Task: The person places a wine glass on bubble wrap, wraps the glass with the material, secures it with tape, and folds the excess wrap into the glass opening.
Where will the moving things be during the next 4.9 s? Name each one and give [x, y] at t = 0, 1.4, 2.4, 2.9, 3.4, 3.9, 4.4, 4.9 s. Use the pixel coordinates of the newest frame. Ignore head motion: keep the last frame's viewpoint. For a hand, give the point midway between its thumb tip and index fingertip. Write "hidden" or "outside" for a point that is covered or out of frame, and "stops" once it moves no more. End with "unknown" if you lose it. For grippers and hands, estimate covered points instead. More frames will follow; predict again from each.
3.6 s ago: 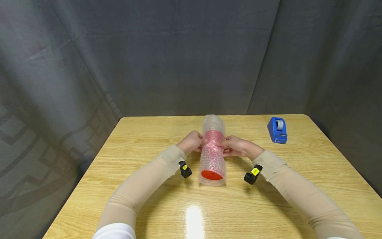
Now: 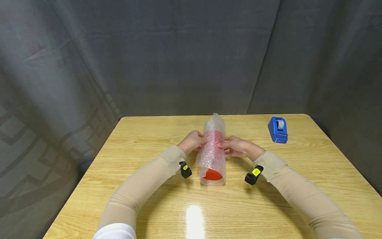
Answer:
left hand: [209, 141] [213, 140] [216, 145] stops

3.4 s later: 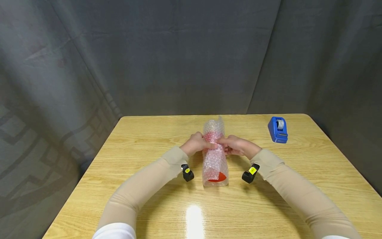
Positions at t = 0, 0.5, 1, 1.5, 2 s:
right hand: [220, 145] [221, 145] [221, 145] [221, 145] [233, 136]

